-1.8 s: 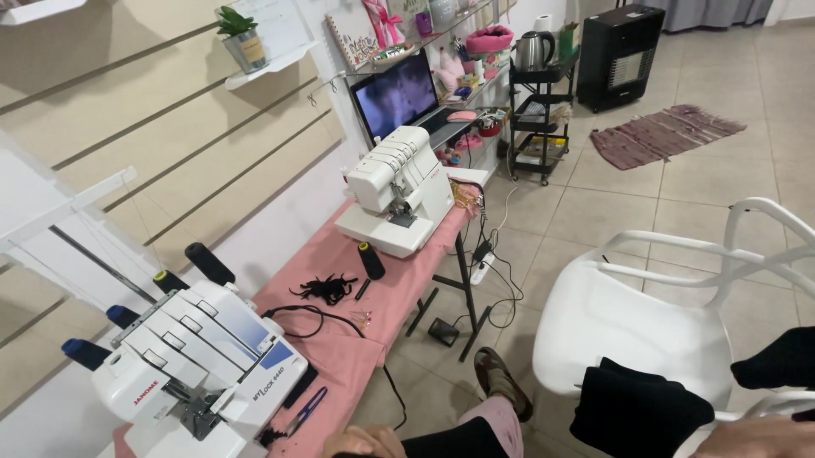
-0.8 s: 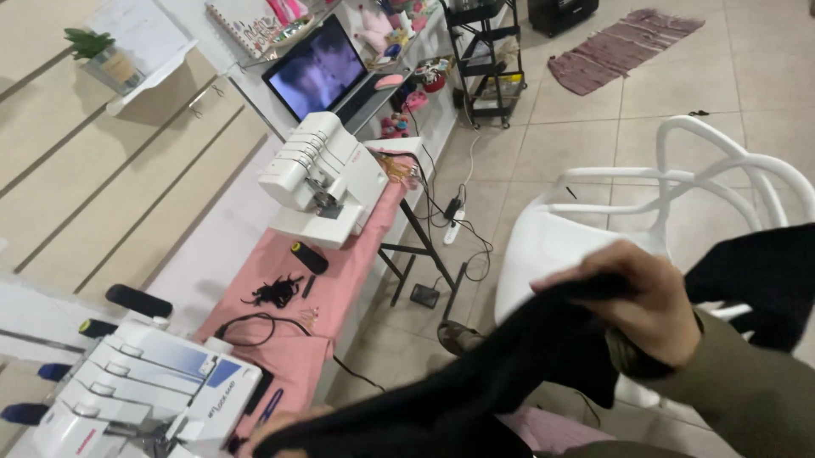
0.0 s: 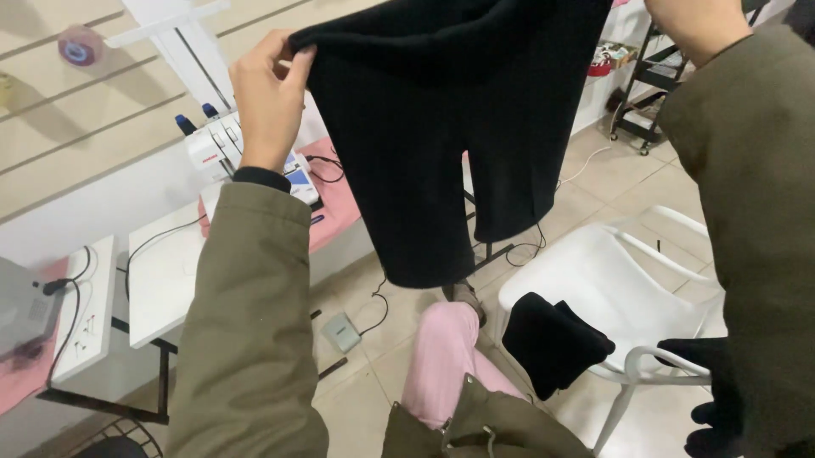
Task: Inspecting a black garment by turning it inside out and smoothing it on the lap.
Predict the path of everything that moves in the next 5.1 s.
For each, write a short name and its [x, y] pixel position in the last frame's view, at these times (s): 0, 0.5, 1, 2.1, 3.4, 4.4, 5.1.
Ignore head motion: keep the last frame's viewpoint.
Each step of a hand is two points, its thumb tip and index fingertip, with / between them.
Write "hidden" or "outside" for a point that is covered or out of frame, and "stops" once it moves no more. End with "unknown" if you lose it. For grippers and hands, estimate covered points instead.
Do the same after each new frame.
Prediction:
black shorts: [452, 114] [450, 105] [444, 114] [437, 119] [527, 219] [449, 405] [466, 385]
left hand: [309, 44]/[309, 39] [312, 37]/[315, 41] [311, 39]/[316, 47] [304, 46]/[305, 56] [491, 176]/[481, 171] [371, 388]/[357, 380] [416, 396]/[407, 387]

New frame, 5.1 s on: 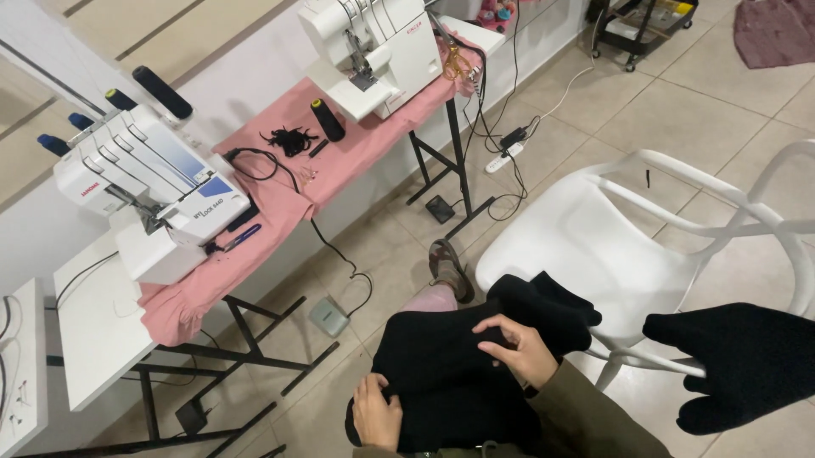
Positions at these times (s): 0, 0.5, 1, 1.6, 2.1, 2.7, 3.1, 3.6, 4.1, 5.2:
left hand: [393, 398]/[383, 389] [382, 412]/[365, 405] [379, 413]/[371, 407] [376, 414]/[377, 396] [378, 411]/[382, 393] [379, 412]/[377, 401] [377, 408]/[375, 396] [368, 399]/[373, 396] [384, 376]/[383, 372] [353, 374]/[358, 376]
right hand: [484, 346]/[479, 331] [480, 339]/[476, 324] [503, 314]/[497, 309] [508, 344]/[497, 329] [505, 354]/[501, 348] [517, 345]/[517, 339] [511, 365]/[507, 361] [495, 349]/[498, 341] [499, 323]/[499, 322] [486, 316]/[488, 328]

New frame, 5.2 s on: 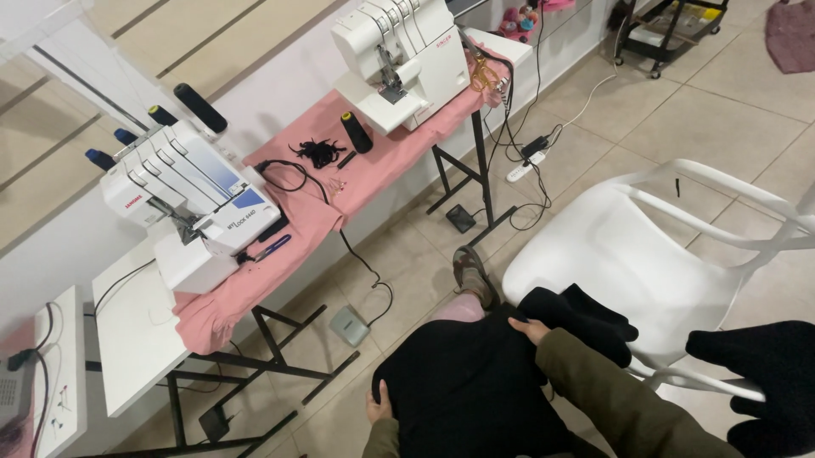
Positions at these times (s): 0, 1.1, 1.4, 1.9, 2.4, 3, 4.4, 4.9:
black shorts: [465, 388] [443, 378] [452, 365] [464, 378] [489, 444] [512, 350] [519, 332] [534, 318]
left hand: [375, 373]/[379, 376] [344, 346]/[341, 337] [401, 325]/[390, 294] [331, 313]/[349, 294] [437, 404]/[412, 400] [397, 383]/[402, 375] [479, 267]/[441, 224] [463, 315]/[479, 307]
right hand: [508, 318]/[510, 330] [457, 315]/[450, 275] [438, 292]/[431, 267] [552, 402]/[499, 381] [488, 357]/[474, 341] [505, 254]/[492, 240] [492, 270]/[481, 218] [541, 227]/[549, 198]

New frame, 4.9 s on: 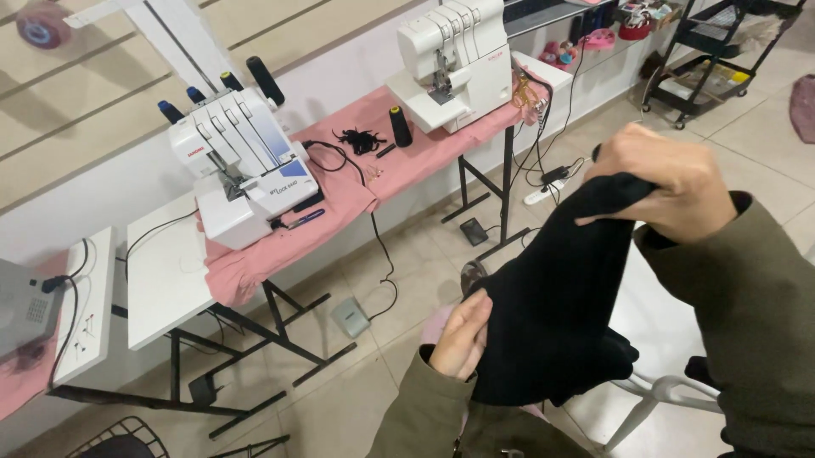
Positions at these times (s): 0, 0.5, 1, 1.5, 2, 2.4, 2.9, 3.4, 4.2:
black shorts: [554, 305] [539, 275] [552, 285] [555, 290] [565, 295] [565, 300] [567, 302] [563, 318] [556, 315]
left hand: [481, 303]/[498, 298] [494, 308]/[476, 301] [499, 317]/[475, 323] [500, 319]/[484, 308] [511, 327]/[502, 305] [506, 336]/[497, 322] [509, 330]/[500, 321] [498, 318]/[496, 316] [513, 331]/[497, 322]
right hand: [577, 215]/[590, 190] [608, 202]/[620, 169] [610, 201]/[625, 168] [615, 206]/[632, 172] [615, 214]/[630, 180] [609, 221]/[618, 192] [613, 222]/[619, 197] [596, 280]/[585, 241] [598, 261]/[594, 232]

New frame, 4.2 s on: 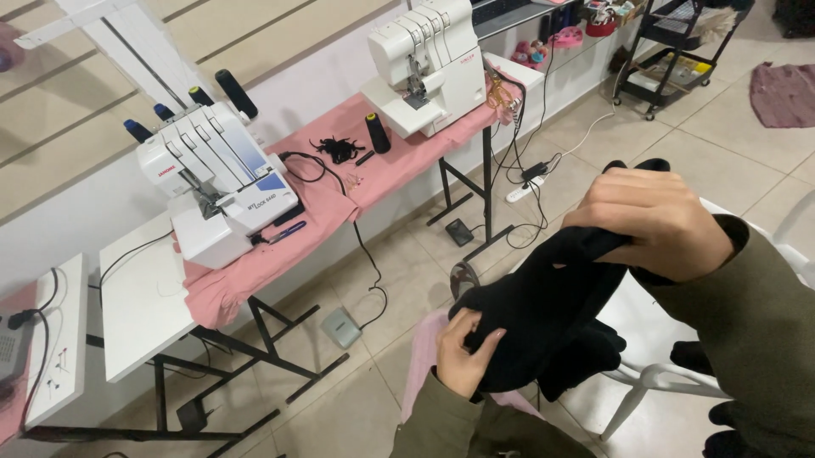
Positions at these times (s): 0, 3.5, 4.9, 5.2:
black shorts: [541, 312] [527, 331] [515, 342] [523, 344]
left hand: [501, 330]/[485, 323] [401, 389]/[392, 378] [408, 357]/[379, 339] [511, 308]/[498, 249]

